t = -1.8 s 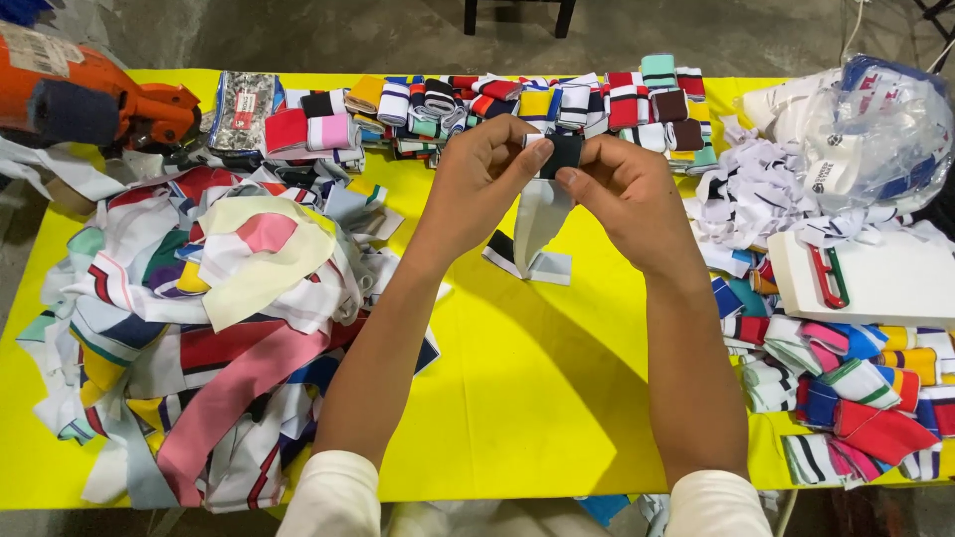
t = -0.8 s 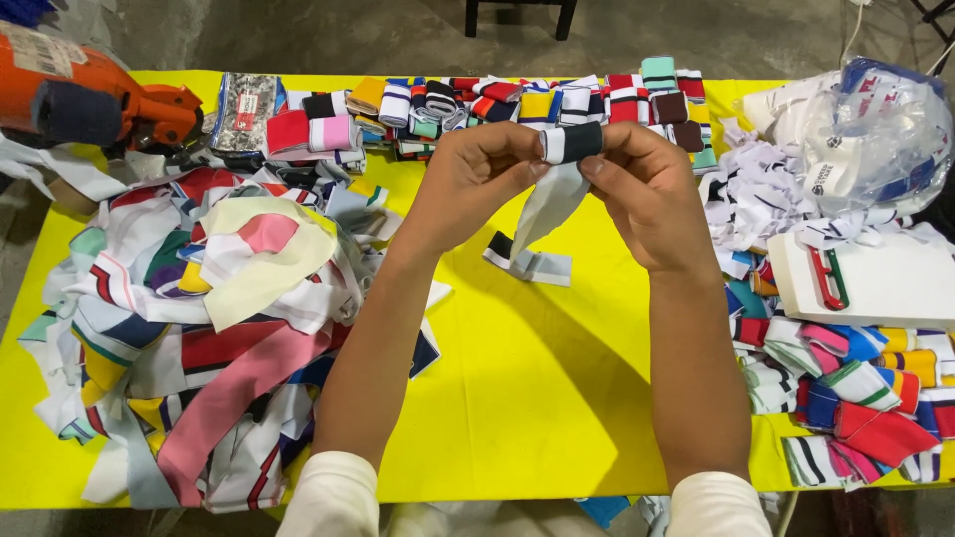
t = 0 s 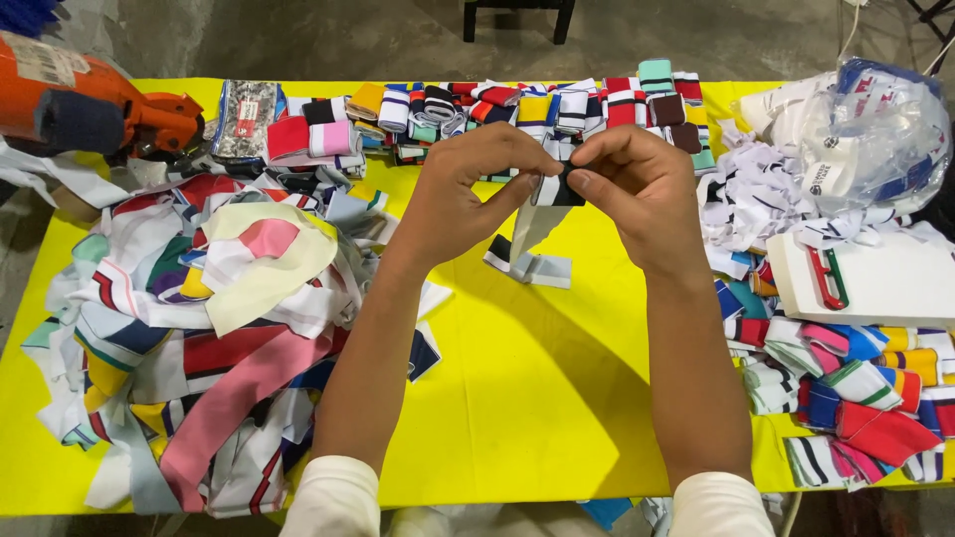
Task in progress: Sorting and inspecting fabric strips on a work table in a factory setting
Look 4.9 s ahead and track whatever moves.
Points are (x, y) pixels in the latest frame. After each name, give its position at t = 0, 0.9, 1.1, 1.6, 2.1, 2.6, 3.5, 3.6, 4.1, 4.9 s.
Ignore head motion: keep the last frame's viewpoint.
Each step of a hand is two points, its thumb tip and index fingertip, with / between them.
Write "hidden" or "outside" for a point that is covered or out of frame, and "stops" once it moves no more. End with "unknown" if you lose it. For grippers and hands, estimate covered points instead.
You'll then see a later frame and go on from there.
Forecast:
black and white fabric strip: (558, 188) (557, 143) (552, 147) (554, 152) (567, 149) (566, 155) (560, 161) (569, 160) (566, 154) (556, 155)
left hand: (535, 179)/(562, 164) (548, 148)/(546, 139) (541, 142)/(540, 133) (540, 140)/(543, 135) (559, 164)/(555, 144) (538, 167)/(556, 151) (549, 146)/(552, 153) (554, 154)/(565, 149) (545, 162)/(563, 142) (543, 169)/(545, 153)
right hand: (577, 174)/(572, 160) (557, 162)/(547, 154) (552, 163)/(542, 161) (547, 170)/(537, 160) (572, 165)/(560, 146) (580, 173)/(570, 152) (586, 151)/(598, 97) (579, 163)/(592, 89) (567, 167)/(559, 125) (565, 169)/(558, 152)

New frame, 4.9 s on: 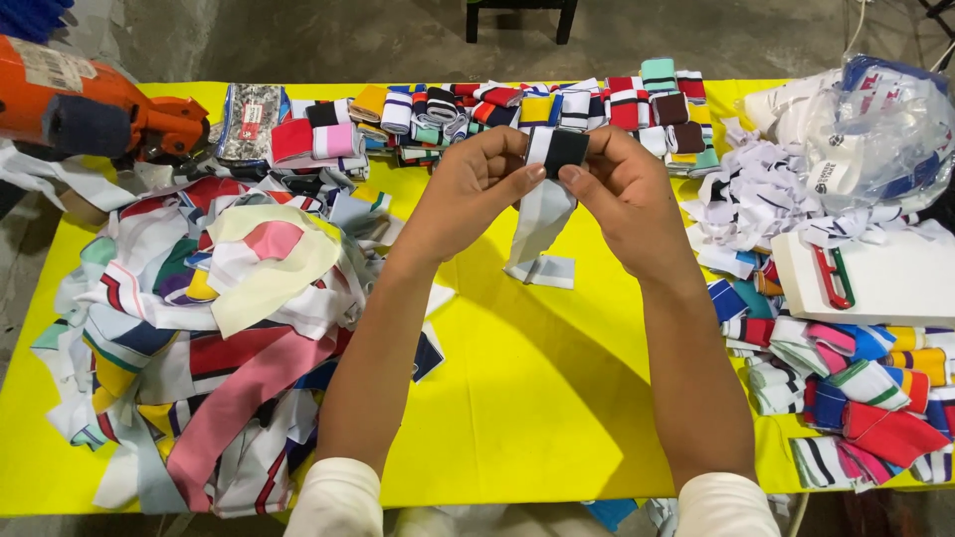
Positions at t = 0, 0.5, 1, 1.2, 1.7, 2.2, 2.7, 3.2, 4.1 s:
black and white fabric strip: (557, 155) (559, 157) (555, 193) (551, 190) (554, 163) (408, 113) (237, 97) (429, 120) (562, 168)
left hand: (544, 169)/(546, 153) (530, 173)/(545, 155) (511, 182)/(555, 161) (539, 174)/(549, 126) (532, 167)/(544, 146) (369, 85)/(364, 77) (163, 101)/(151, 89) (412, 101)/(400, 97) (546, 187)/(550, 165)
right hand: (565, 169)/(558, 152) (571, 176)/(562, 150) (599, 170)/(578, 162) (579, 183)/(572, 167) (539, 190)/(540, 156) (487, 264)/(482, 256) (548, 247)/(546, 254) (559, 224)/(555, 190) (570, 190)/(562, 165)

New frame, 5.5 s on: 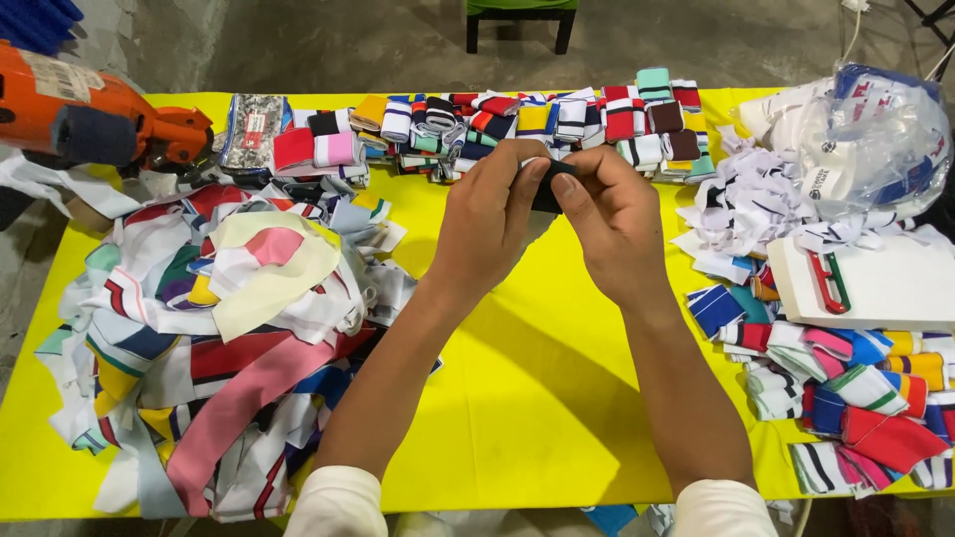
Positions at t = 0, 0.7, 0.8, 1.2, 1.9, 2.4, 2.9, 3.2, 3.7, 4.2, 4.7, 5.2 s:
black and white fabric strip: (549, 185) (557, 170) (555, 171) (553, 166) (554, 184) (556, 204) (553, 199) (525, 160) (483, 141) (447, 117) (568, 176) (568, 184)
left hand: (540, 170)/(550, 158) (548, 168)/(556, 147) (546, 170)/(553, 156) (541, 179)/(541, 151) (525, 181)/(541, 154) (522, 197)/(538, 178) (545, 191)/(550, 174) (507, 156)/(511, 142) (461, 129)/(461, 119) (421, 113)/(417, 101) (574, 192)/(583, 162) (560, 200)/(580, 162)
right hand: (563, 177)/(549, 175) (579, 164)/(559, 160) (576, 167)/(556, 164) (541, 188)/(542, 160) (562, 192)/(556, 168) (568, 189)/(562, 173) (578, 184)/(563, 172) (559, 216)/(548, 204) (484, 287)/(463, 274) (506, 290)/(502, 278) (592, 169)/(589, 107) (605, 173)/(594, 123)

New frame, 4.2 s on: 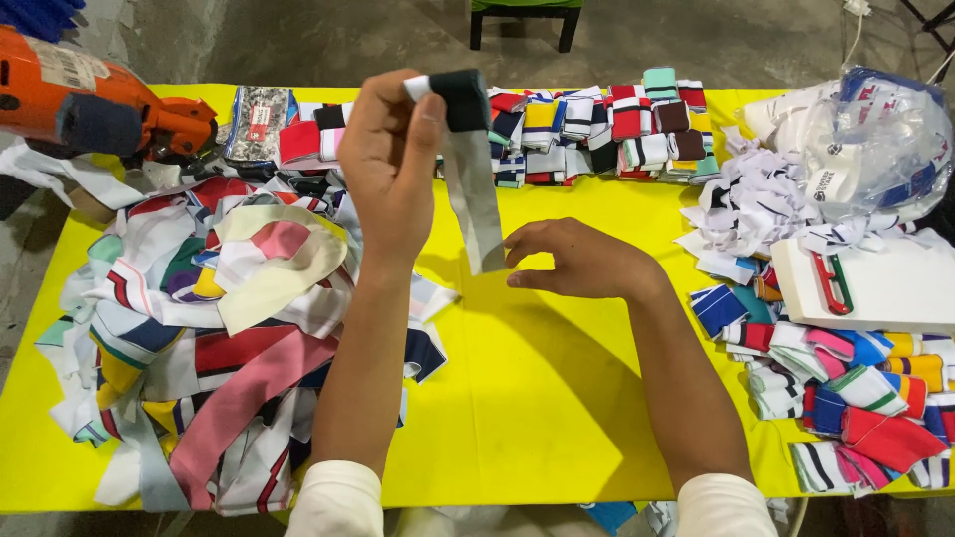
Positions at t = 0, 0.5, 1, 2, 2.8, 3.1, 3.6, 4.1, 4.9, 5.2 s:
black and white fabric strip: (460, 110) (579, 173) (579, 180) (555, 169) (564, 158) (565, 157) (564, 193) (559, 173) (466, 111) (536, 147)
left hand: (434, 106)/(430, 94) (584, 188)/(594, 159) (569, 197)/(590, 158) (537, 172)/(550, 147) (546, 174)/(550, 150) (546, 175)/(552, 150) (536, 184)/(559, 164) (563, 172)/(561, 165) (452, 110)/(445, 98) (530, 147)/(525, 137)
right hand: (511, 286)/(507, 274) (605, 165)/(599, 103) (617, 169)/(605, 119) (584, 175)/(581, 160) (565, 183)/(563, 153) (572, 180)/(567, 146) (613, 167)/(592, 154) (578, 171)/(578, 161) (503, 299)/(487, 288) (552, 178)/(549, 129)

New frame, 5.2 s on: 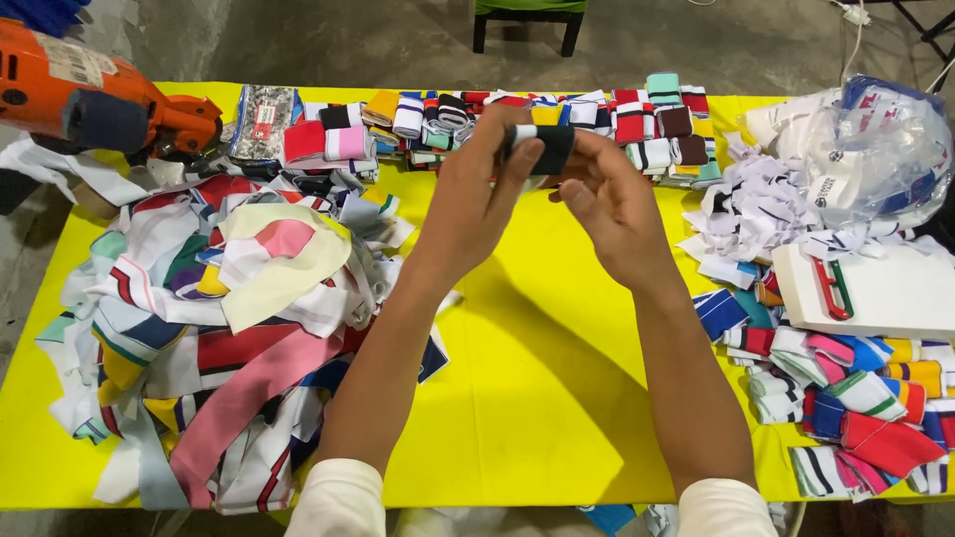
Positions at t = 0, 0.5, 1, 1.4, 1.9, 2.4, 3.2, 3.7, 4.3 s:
black and white fabric strip: (545, 149) (593, 157) (570, 157) (528, 141) (573, 174) (579, 167) (706, 111) (590, 181) (576, 160)
left hand: (539, 150)/(533, 139) (600, 187)/(571, 101) (560, 160)/(560, 141) (514, 133)/(514, 116) (568, 175)/(568, 157) (573, 178)/(572, 169) (529, 182)/(514, 149) (576, 202)/(573, 180) (560, 175)/(555, 156)
right hand: (561, 181)/(557, 132) (602, 149)/(604, 140) (582, 165)/(573, 150) (501, 273)/(482, 261) (562, 210)/(568, 138) (575, 180)/(575, 172) (726, 107)/(725, 110) (587, 199)/(583, 184) (586, 192)/(583, 166)

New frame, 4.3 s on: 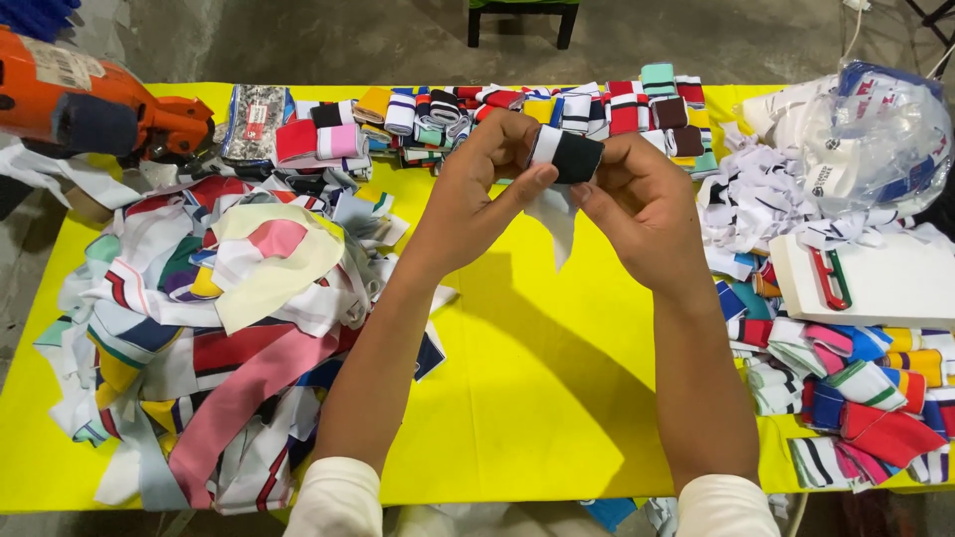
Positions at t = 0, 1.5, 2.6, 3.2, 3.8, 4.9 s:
black and white fabric strip: (566, 157) (505, 152) (578, 154) (564, 180) (564, 152) (563, 167)
left hand: (549, 172)/(544, 153) (509, 141)/(504, 129) (555, 188)/(551, 159) (533, 160)/(555, 139) (552, 175)/(548, 144) (545, 178)/(554, 155)
right hand: (577, 189)/(573, 162) (507, 231)/(483, 229) (592, 172)/(586, 152) (603, 172)/(589, 156) (563, 176)/(557, 148) (575, 170)/(586, 130)

